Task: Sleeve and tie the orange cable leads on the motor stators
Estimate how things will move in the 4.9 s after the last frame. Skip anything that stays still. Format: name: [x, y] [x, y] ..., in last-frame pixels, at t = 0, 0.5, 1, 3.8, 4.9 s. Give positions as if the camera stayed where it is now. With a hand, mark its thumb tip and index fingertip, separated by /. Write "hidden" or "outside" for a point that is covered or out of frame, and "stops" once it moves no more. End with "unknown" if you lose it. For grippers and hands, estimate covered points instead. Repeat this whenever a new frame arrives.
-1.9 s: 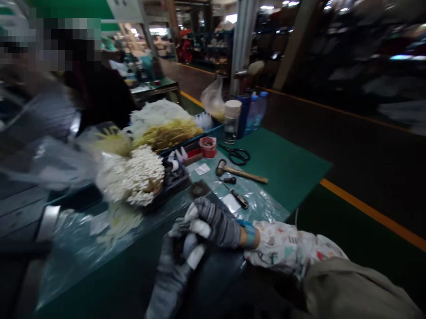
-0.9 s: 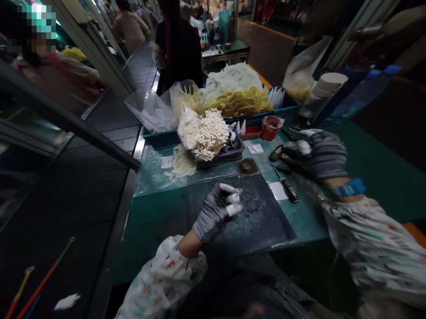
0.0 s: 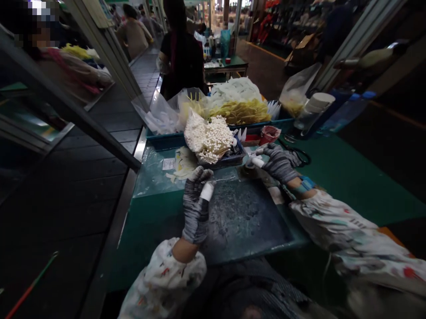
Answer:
left hand: [212, 181]/[202, 169] [157, 169]/[148, 164] [165, 171]/[156, 167] [164, 173]/[163, 169] [179, 174]/[172, 169]
right hand: [252, 160]/[254, 157] [254, 151]/[254, 147] unknown

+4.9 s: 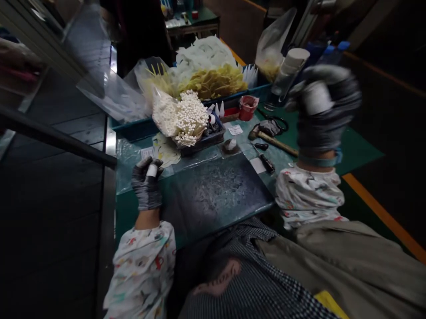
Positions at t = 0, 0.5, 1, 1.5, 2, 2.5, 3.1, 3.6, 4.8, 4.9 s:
clear bag of cotton swabs: [164, 112] [164, 112] [164, 112] [164, 112] [164, 112] [164, 112] [164, 112] [164, 112] [169, 120] [169, 123]
left hand: [157, 163]/[150, 159] [160, 165]/[150, 161] [158, 165]/[153, 161] [158, 165]/[156, 161] [156, 166]/[155, 160] [183, 158]/[168, 145] [184, 145]/[172, 134] unknown

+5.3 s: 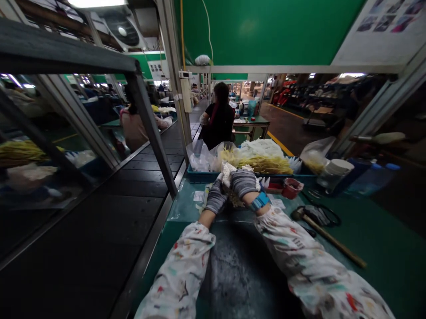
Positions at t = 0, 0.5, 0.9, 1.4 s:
right hand: [225, 181]/[232, 177] [230, 174]/[236, 171] stops

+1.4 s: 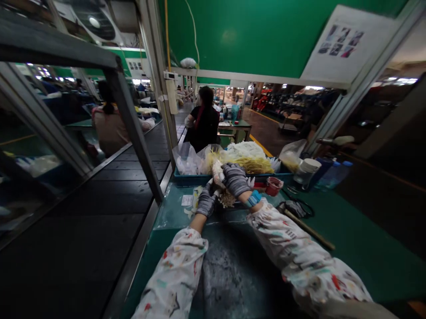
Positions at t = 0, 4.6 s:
clear bag of cotton swabs: [218, 173] [216, 239]
left hand: [221, 189]/[215, 177] [210, 238]/[223, 234]
right hand: [217, 176]/[222, 170] [249, 230]/[248, 226]

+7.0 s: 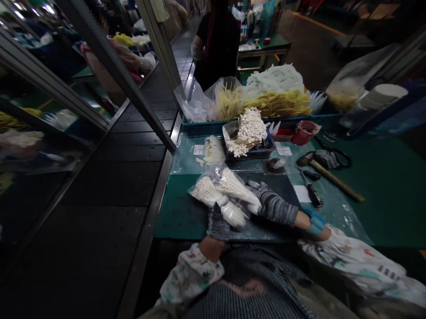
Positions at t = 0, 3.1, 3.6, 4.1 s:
clear bag of cotton swabs: [233, 187] [218, 190] stops
bundle of cotton swabs: hidden [231, 130] [231, 135] [232, 141]
right hand: [246, 207]/[238, 190] [267, 176]/[261, 159] [227, 137]/[222, 130] [264, 180]/[252, 170]

